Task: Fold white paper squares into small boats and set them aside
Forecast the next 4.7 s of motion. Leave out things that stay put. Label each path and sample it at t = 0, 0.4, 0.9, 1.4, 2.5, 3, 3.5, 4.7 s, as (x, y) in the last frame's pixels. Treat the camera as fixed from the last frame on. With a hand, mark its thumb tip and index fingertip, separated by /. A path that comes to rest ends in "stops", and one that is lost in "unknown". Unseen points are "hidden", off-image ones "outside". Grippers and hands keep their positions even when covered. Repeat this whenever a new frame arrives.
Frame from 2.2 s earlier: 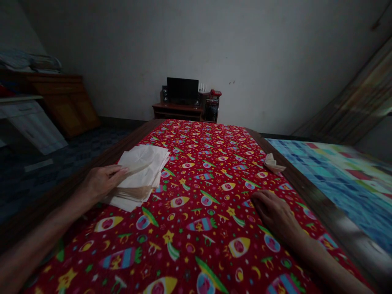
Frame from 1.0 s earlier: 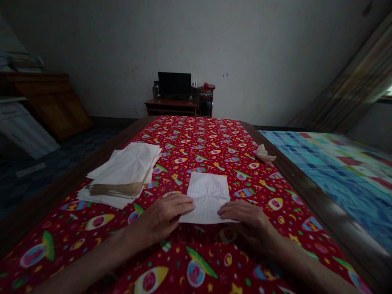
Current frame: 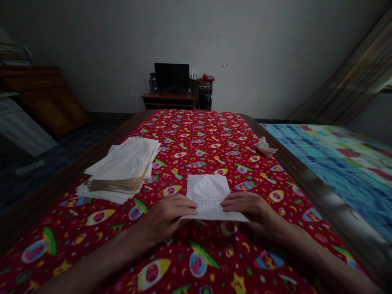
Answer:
white paper sheet: (209, 198) (210, 190) (208, 189) (209, 187) (210, 187) (209, 185) (210, 190) (207, 188)
left hand: (190, 217)/(200, 215) (191, 193)/(183, 205) (190, 190)/(185, 191) (211, 216)/(221, 201) (209, 214)/(219, 201) (210, 215)/(219, 203) (196, 217)/(208, 202) (192, 197)/(193, 202)
right hand: (233, 214)/(224, 215) (229, 199)/(234, 211) (226, 195)/(236, 207) (226, 196)/(236, 207) (227, 196)/(235, 206) (220, 220)/(214, 199) (228, 234)/(222, 205) (217, 207)/(212, 209)

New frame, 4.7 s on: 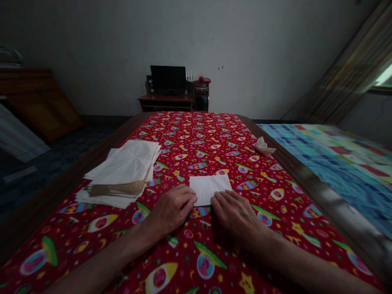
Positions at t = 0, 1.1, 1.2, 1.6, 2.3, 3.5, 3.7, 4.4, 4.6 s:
left hand: (195, 198)/(197, 204) (192, 184)/(187, 164) (189, 185)/(193, 169) (205, 223)/(212, 200) (201, 224)/(211, 202) (197, 213)/(202, 207) (196, 208)/(201, 207) (197, 188)/(198, 194) (199, 183)/(196, 192)
right hand: (221, 207)/(215, 209) (220, 188)/(224, 197) (222, 191)/(226, 199) (224, 189)/(228, 199) (223, 219)/(212, 194) (231, 220)/(217, 210) (228, 221)/(216, 204) (224, 190)/(224, 196) (221, 185)/(227, 195)

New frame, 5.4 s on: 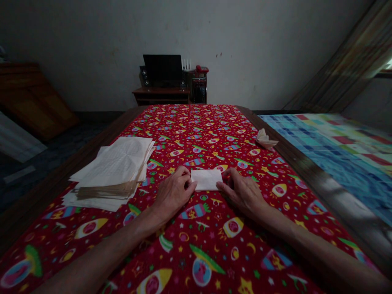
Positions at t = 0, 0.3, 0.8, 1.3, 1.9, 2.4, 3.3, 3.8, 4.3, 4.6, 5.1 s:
left hand: (195, 181)/(189, 188) (195, 181)/(189, 186) (203, 191)/(212, 185) (211, 207)/(216, 189) (194, 206)/(200, 191) (208, 201)/(215, 183) (190, 191)/(198, 180) (188, 188)/(194, 166) (200, 204)/(207, 196) (202, 210)/(203, 208) (197, 198)/(193, 206)
right hand: (220, 184)/(224, 179) (219, 188)/(223, 182) (219, 188)/(223, 183) (219, 195)/(212, 190) (227, 206)/(215, 197) (219, 205)/(211, 184) (221, 185)/(224, 183) (227, 182)/(228, 184) (220, 202)/(217, 206) (218, 207)/(217, 209) (219, 198)/(218, 200)

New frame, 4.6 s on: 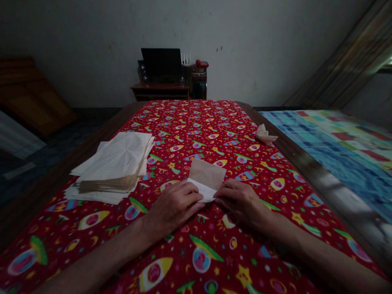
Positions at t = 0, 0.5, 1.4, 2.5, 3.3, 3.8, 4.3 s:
left hand: (202, 203)/(202, 201) (197, 192)/(193, 199) (195, 192)/(190, 196) (193, 202)/(208, 191) (188, 207)/(206, 193) (172, 217)/(193, 203) (198, 209)/(206, 201)
right hand: (218, 200)/(216, 202) (219, 192)/(217, 194) (219, 190)/(219, 192) (219, 198)/(210, 195) (218, 202)/(213, 198) stops

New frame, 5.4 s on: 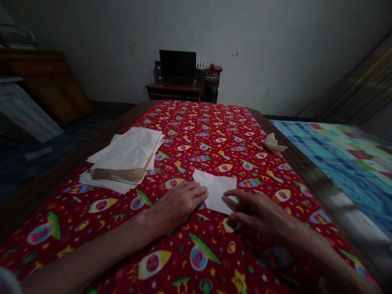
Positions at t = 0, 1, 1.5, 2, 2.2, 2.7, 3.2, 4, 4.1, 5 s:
left hand: (200, 203)/(210, 197) (199, 203)/(211, 196) (201, 211)/(214, 208) (200, 211)/(211, 214) (200, 210)/(211, 213) (202, 213)/(217, 202) (202, 214)/(216, 206) (196, 213)/(214, 207) stops
right hand: (233, 212)/(225, 201) (222, 190)/(224, 198) (223, 200)/(221, 203) (218, 192)/(226, 198) (217, 192)/(225, 197) (217, 191)/(224, 195) (217, 193)/(223, 195) (227, 192)/(224, 191) (226, 209)/(217, 197) (222, 222)/(213, 202)

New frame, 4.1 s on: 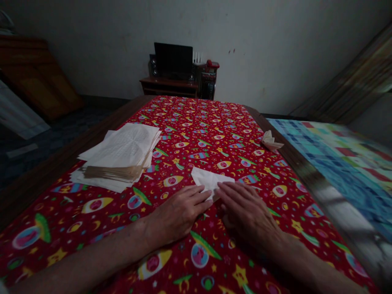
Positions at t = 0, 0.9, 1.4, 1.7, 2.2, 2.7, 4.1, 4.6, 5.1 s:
left hand: (196, 211)/(214, 203) (197, 208)/(215, 202) (203, 207)/(217, 193) (213, 197)/(216, 194) (204, 185)/(209, 163) (202, 182)/(208, 166) (194, 192)/(210, 189) (203, 208)/(214, 191) (195, 184)/(195, 184)
right hand: (226, 206)/(216, 193) (222, 218)/(213, 199) (223, 204)/(216, 201) (221, 191)/(225, 189) (224, 188)/(228, 182) (225, 188)/(227, 185) (230, 204)/(225, 201) (236, 210)/(219, 194) (228, 198)/(230, 200)

